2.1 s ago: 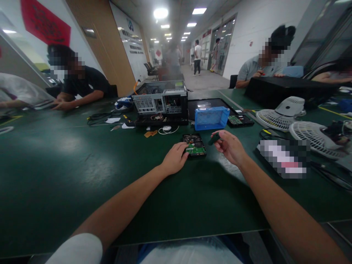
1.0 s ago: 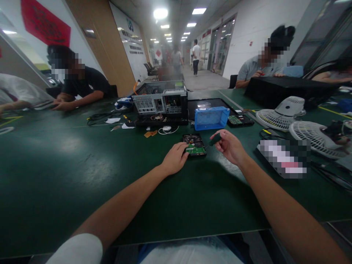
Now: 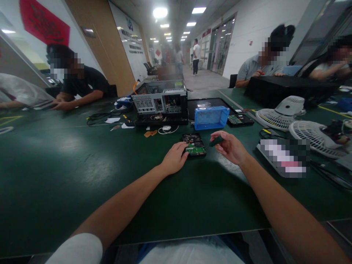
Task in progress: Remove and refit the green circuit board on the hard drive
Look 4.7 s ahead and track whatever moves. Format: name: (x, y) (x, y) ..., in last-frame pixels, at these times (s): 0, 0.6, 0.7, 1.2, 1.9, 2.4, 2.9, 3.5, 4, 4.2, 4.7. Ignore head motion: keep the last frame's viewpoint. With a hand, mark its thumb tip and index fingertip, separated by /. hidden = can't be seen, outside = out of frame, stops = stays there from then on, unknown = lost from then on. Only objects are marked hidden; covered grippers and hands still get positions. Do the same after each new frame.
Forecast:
green-handled screwdriver: (216, 142) (213, 139) (213, 139) (216, 141) (215, 139) (216, 135) (224, 134) (217, 142) (215, 145) (210, 148) (210, 144)
left hand: (188, 153)/(190, 145) (188, 152)/(190, 145) (188, 153)/(190, 145) (188, 153)/(190, 145) (188, 152)/(190, 145) (188, 154)/(190, 145) (191, 155)/(187, 142) (191, 156)/(186, 142) (190, 156)/(189, 147) (193, 158)/(186, 145) (197, 156)/(187, 145)
right hand: (221, 134)/(214, 136) (220, 133)/(213, 133) (218, 134)/(212, 134) (221, 133)/(219, 137) (221, 130)/(214, 135) (211, 139)/(213, 130) (220, 133)/(221, 130) (211, 143)/(211, 143) (205, 149)/(205, 145) (201, 152)/(200, 149) (208, 137)/(208, 138)

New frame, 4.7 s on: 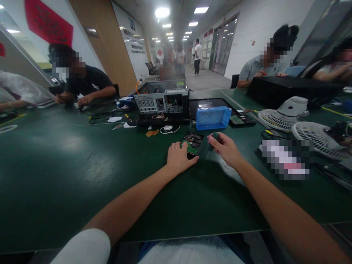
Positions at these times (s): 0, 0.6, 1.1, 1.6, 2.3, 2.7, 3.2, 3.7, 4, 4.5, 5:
black hard drive: (191, 144) (192, 143) (193, 143) (193, 143) (194, 142) (194, 142) (198, 147) (207, 147) (203, 141) (198, 132) (161, 140)
green circuit board: (191, 149) (189, 146) (189, 146) (189, 146) (189, 146) (188, 145) (190, 148) (194, 146) (190, 136) (192, 124) (161, 130)
green-handled screwdriver: (212, 144) (212, 139) (211, 141) (211, 141) (215, 138) (229, 138) (223, 142) (230, 153) (226, 148) (221, 149) (224, 149)
left hand: (198, 156)/(188, 145) (193, 155)/(187, 141) (193, 155)/(187, 141) (193, 155)/(187, 141) (194, 155)/(187, 141) (193, 155)/(187, 140) (189, 163)/(193, 142) (191, 159)/(187, 131) (190, 145)/(185, 127) (180, 127)/(200, 123) (150, 131)/(167, 132)
right hand: (211, 137)/(210, 138) (207, 141)/(210, 136) (205, 143)/(208, 138) (205, 143)/(208, 136) (208, 140)/(212, 135) (221, 135)/(222, 136) (214, 140)/(212, 136) (217, 139)/(216, 136) (218, 135)/(218, 133) (216, 134)/(219, 132) (218, 134)/(217, 136)

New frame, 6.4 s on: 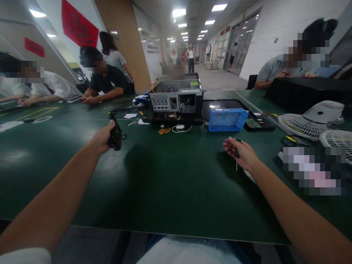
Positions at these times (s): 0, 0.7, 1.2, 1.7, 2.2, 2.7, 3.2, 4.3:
black hard drive: (115, 133) (208, 154) (214, 159) (212, 156) (209, 154) stops
green circuit board: hidden (118, 140) (118, 140) (118, 140) (118, 140) (122, 136) (168, 141) (177, 148)
left hand: (113, 122)/(119, 127) (205, 139)/(204, 150) (213, 144)/(210, 150) (220, 176)/(204, 143) (151, 141)/(142, 133) (126, 134)/(123, 134) (171, 145)/(170, 137) (174, 152)/(177, 138)
right hand: (229, 138)/(227, 140) (225, 141)/(225, 142) (228, 140)/(227, 141) (227, 142)/(228, 144) (224, 146)/(226, 149) (224, 146)/(225, 149) stops

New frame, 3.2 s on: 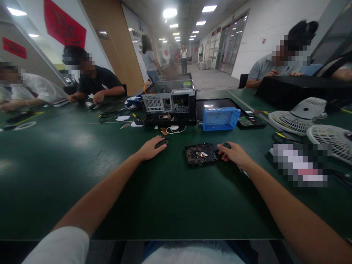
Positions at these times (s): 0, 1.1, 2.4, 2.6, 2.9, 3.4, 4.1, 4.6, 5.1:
black hard drive: (201, 154) (201, 154) (201, 154) (201, 154) (201, 154) (201, 154) (208, 150) stops
green circuit board: (162, 143) (170, 149) (179, 133) (194, 126) (218, 141) (221, 137) (218, 129) (222, 128) (222, 131)
green-handled screwdriver: (227, 147) (228, 147) (233, 150) (230, 153) (230, 153) (231, 154) (229, 146) (231, 148) (228, 148)
left hand: (165, 146)/(165, 138) (169, 153)/(172, 139) (174, 132)/(171, 130) (192, 124)/(188, 123) (217, 142)/(218, 143) (222, 152)/(221, 145) (208, 166)/(205, 136) stops
right hand: (218, 146)/(219, 148) (218, 145)/(219, 145) (223, 138)/(226, 132) (221, 138)/(221, 138) (222, 138)/(221, 142) (223, 139)/(224, 143) (222, 135)/(224, 137) (224, 136)/(224, 138) (222, 136)/(221, 136)

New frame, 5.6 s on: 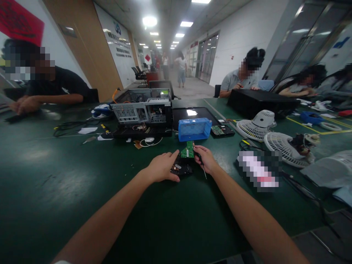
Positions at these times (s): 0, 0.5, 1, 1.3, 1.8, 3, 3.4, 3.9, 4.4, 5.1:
green circuit board: (188, 150) (187, 151) (190, 150) (190, 151) (187, 153) (186, 156) (186, 159) (185, 160) (184, 161) (185, 163)
left hand: (180, 180)/(179, 150) (179, 181)/(179, 145) (180, 181)/(178, 144) (179, 180)/(179, 145) (180, 180)/(179, 146) (182, 160)/(177, 161) (182, 162)/(177, 164) (182, 164)/(177, 166) (182, 169)/(178, 167) (181, 173)/(178, 168)
right hand: (194, 148)/(194, 147) (193, 148)/(194, 147) (196, 147)/(196, 147) (196, 148)/(197, 147) (194, 150)/(193, 143) (191, 154)/(191, 145) (191, 157)/(190, 146) (188, 162)/(189, 148) (187, 165)/(188, 149) (188, 161)/(189, 152)

